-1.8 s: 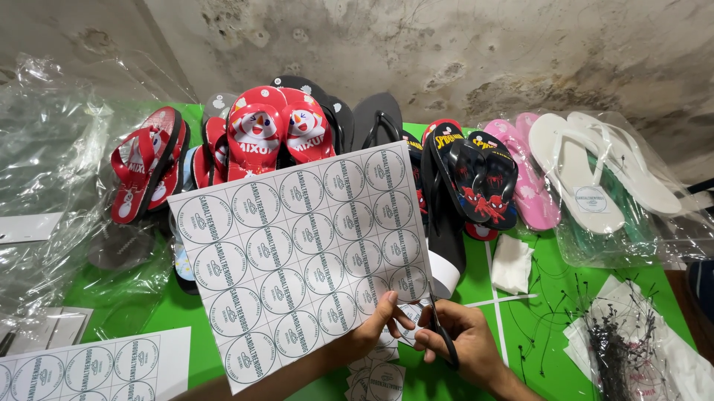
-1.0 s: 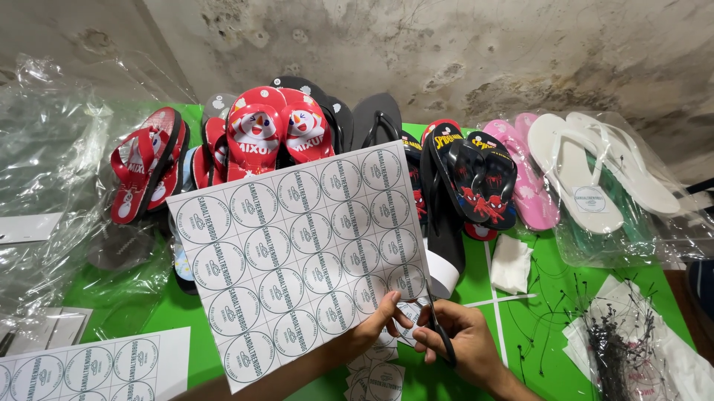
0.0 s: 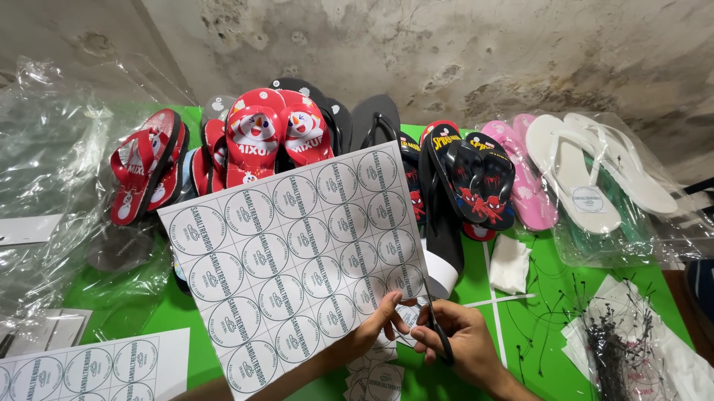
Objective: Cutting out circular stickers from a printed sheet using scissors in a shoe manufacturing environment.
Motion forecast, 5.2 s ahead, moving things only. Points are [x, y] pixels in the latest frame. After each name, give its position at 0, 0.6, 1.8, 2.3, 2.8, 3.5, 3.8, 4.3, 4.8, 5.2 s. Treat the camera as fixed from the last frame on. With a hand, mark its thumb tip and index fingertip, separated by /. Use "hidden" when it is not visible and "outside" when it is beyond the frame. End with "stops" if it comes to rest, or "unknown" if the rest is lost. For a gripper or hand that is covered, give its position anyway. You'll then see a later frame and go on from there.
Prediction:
printed circular sticker sheet: [302, 260] [312, 263] [311, 264] [310, 262] [309, 261] [318, 262] stops
left hand: [395, 295]/[415, 305] [403, 303]/[418, 316] [400, 303]/[416, 315] [399, 303]/[417, 316] [398, 302]/[417, 316] [403, 311]/[420, 326] [405, 311]/[420, 328] [403, 313]/[419, 327] [402, 310]/[418, 329] [402, 311]/[415, 332]

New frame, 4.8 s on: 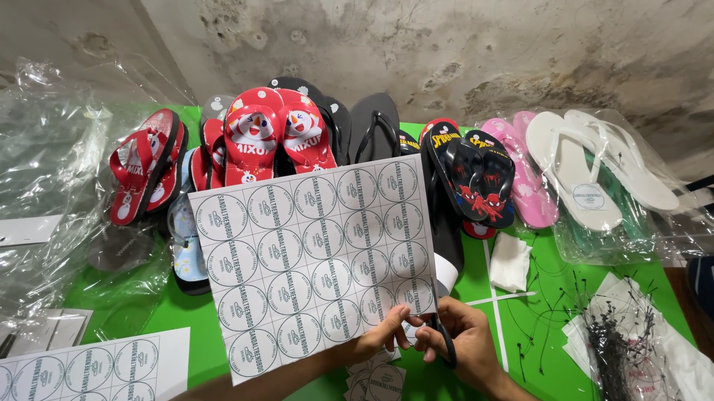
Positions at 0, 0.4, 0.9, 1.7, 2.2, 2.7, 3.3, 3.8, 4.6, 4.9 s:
right hand: [415, 332]/[418, 320] [417, 333]/[428, 327] [416, 333]/[432, 327] [419, 334]/[422, 322] [419, 331]/[434, 329] [420, 331]/[428, 324] [420, 331]/[429, 324] [419, 330]/[427, 325] [421, 332]/[422, 319] [420, 332]/[421, 317]

